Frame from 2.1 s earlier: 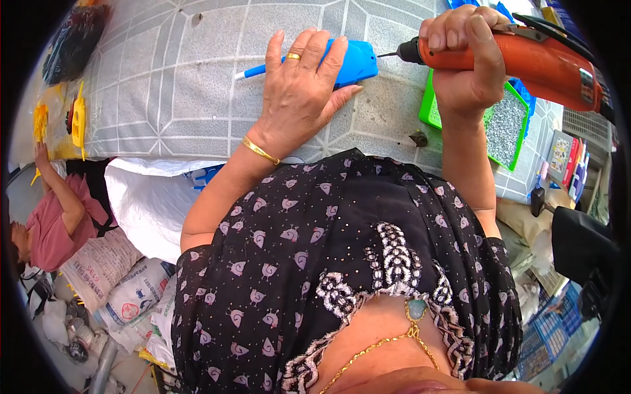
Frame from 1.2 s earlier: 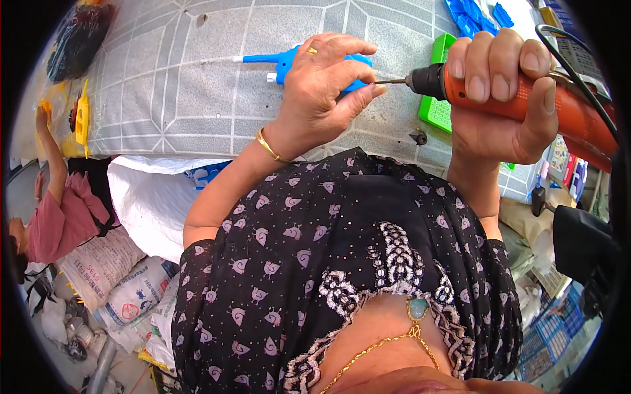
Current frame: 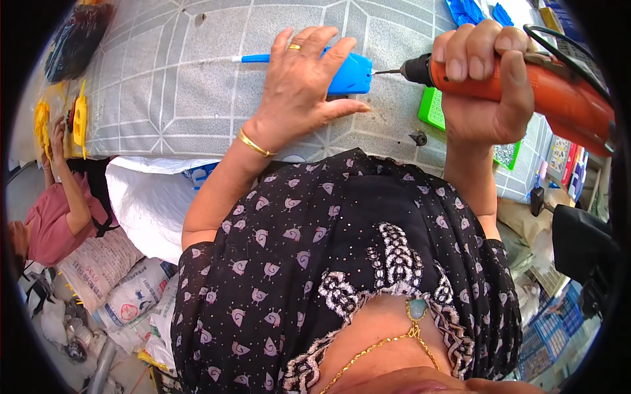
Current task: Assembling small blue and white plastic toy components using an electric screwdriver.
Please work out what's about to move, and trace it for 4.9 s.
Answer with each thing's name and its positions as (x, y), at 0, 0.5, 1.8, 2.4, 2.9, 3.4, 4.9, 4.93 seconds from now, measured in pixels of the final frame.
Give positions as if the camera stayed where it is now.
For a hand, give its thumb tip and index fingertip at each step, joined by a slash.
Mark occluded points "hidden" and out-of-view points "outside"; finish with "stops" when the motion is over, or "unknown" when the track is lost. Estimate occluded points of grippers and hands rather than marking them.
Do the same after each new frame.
orange electric screwdriver: (518, 84) (507, 70) (508, 75) (502, 69) (499, 67) (501, 68) (506, 67) (506, 67)
right hand: (521, 69)/(503, 51) (492, 46)/(483, 49) (494, 56)/(482, 44) (481, 50)/(473, 43) (478, 47)/(470, 44) (480, 49)/(473, 50) (514, 68)/(502, 54) (516, 68)/(503, 54)

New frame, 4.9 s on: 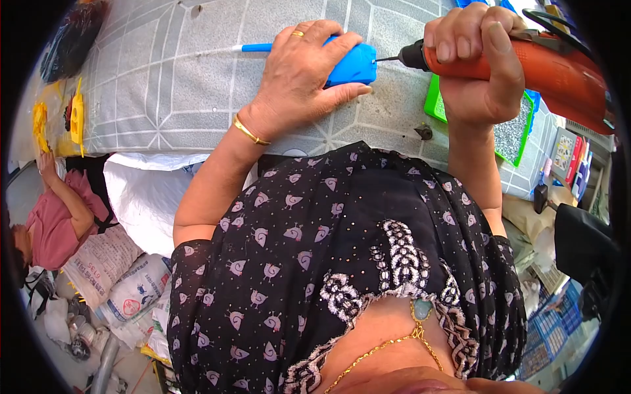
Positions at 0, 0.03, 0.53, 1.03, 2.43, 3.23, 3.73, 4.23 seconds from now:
orange electric screwdriver: (518, 63) (518, 64) (514, 70) (525, 86) (523, 89) (511, 71) stops
left hand: (362, 88)/(358, 40) (361, 88)/(359, 40) (356, 88)/(362, 45) (372, 96)/(367, 57) (374, 87)/(373, 47) (363, 87)/(356, 38) (359, 94)/(353, 33) (341, 93)/(343, 18)
right hand: (526, 65)/(513, 49) (528, 65)/(515, 50) (542, 88)/(526, 65) (534, 77)/(517, 55) (535, 79)/(519, 61) (499, 51)/(488, 42) (497, 50)/(487, 51) (496, 55)/(485, 53)

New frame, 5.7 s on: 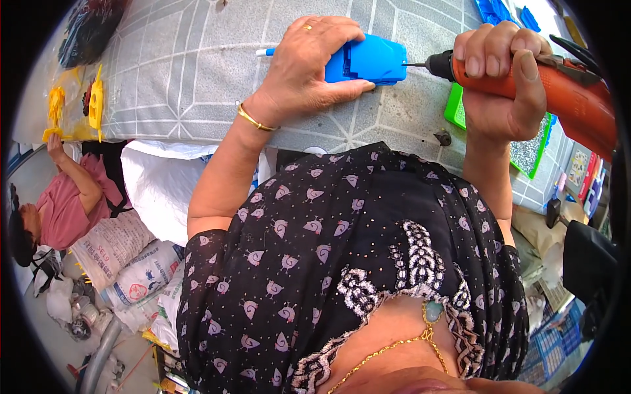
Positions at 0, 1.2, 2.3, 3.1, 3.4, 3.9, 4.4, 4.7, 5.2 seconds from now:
orange electric screwdriver: (534, 83) (539, 89) (544, 96) (597, 114) stops
left hand: (367, 89)/(361, 42) (366, 92)/(375, 46) (362, 69)/(372, 37) (364, 92)/(346, 30) (363, 86)/(354, 30) (367, 84)/(356, 26) (367, 83)/(361, 27) (369, 84)/(360, 27) (365, 78)/(359, 25)
right hand: (528, 65)/(515, 53) (535, 73)/(525, 62) (538, 79)/(528, 61) (492, 77)/(497, 76) (392, 77)/(384, 32) (392, 74)/(373, 35) (393, 73)/(373, 37) (396, 74)/(372, 38) (392, 73)/(367, 40)

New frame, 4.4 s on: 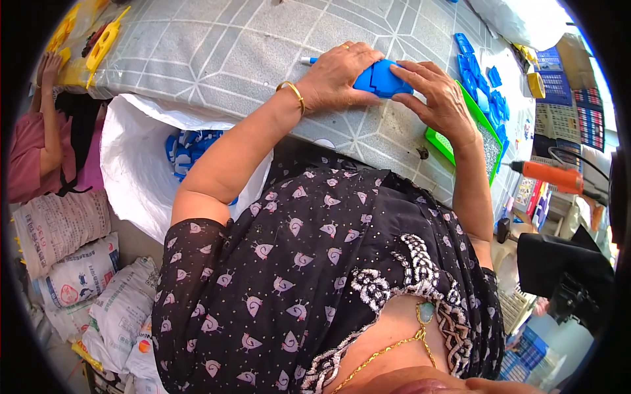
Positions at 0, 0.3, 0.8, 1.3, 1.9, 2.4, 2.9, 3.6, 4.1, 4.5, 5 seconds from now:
orange electric screwdriver: (549, 174) (549, 174) (549, 174) (549, 174) (549, 174) (549, 174) (546, 115) (523, 102) (506, 84) (502, 83) (497, 89)
left hand: (375, 102)/(385, 58) (376, 104)/(383, 58) (374, 98)/(385, 57) (376, 100)/(383, 59) (378, 101)/(390, 65) (372, 101)/(384, 67) (375, 100)/(389, 66) (375, 104)/(386, 68) (376, 103)/(388, 67) stops
right hand: (399, 98)/(394, 67) (401, 98)/(393, 68) (397, 98)/(388, 68) (395, 99)/(388, 70) (399, 99)/(402, 68) (527, 132)/(539, 134) (540, 92)/(538, 84) (499, 79)/(505, 74) (476, 61)/(485, 60) (472, 60)/(479, 60) (450, 72)/(454, 78)

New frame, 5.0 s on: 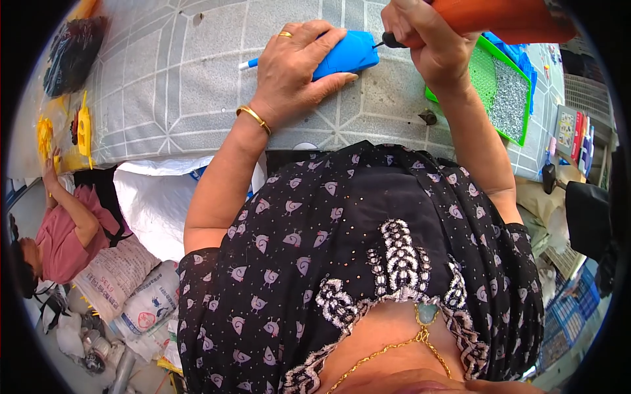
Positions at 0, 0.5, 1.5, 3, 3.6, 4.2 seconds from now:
orange electric screwdriver: (473, 20) (481, 4) hidden hidden hidden hidden
left hand: (348, 77)/(344, 32) (340, 77)/(329, 35) (194, 138)/(176, 122) outside outside outside
right hand: (403, 11)/(417, 16) outside (484, 91)/(503, 75) unknown

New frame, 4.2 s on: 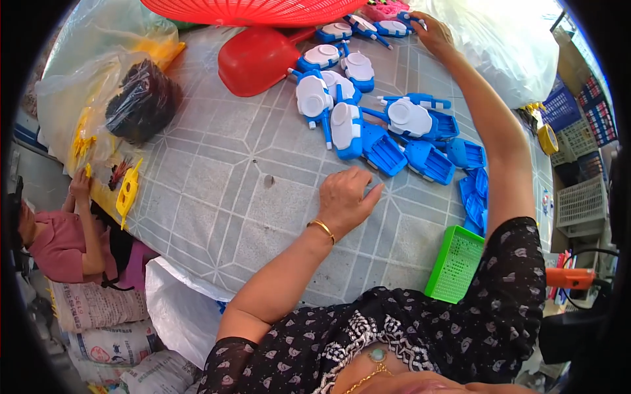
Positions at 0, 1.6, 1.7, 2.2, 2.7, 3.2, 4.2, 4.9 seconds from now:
blue and white toy walkie-talkie: (345, 128) (345, 128) (345, 128) (345, 128) (345, 128) (338, 139) (339, 138) (318, 218)
blue and white toy walkie-talkie: (335, 31) (335, 31) (335, 31) (335, 31) (335, 31) (335, 31) (338, 54) (336, 175)
blue and white toy walkie-talkie: (363, 26) (363, 26) (363, 26) (375, 28) (368, 50) (382, 72) stops
blue and white toy walkie-talkie: (393, 28) (410, 38) (393, 43) (397, 88) stops
blue and white toy walkie-talkie: (383, 151) (383, 151) (383, 151) (383, 151) (383, 151) (378, 163) (364, 166) (358, 228)
left hand: (379, 190)/(367, 186) (387, 192)/(378, 189) (384, 192)/(374, 188) (388, 192)/(377, 189) (381, 182)/(374, 170) (381, 180)/(374, 158) (379, 179)/(369, 158) (421, 259)/(427, 244)
right hand: (409, 24)/(406, 15) (415, 30)/(411, 25) (413, 29)/(409, 26) (372, 42)/(366, 36) (393, 65)/(390, 66) (371, 46)/(355, 36) (356, 51)/(337, 41) (365, 168)/(326, 154)

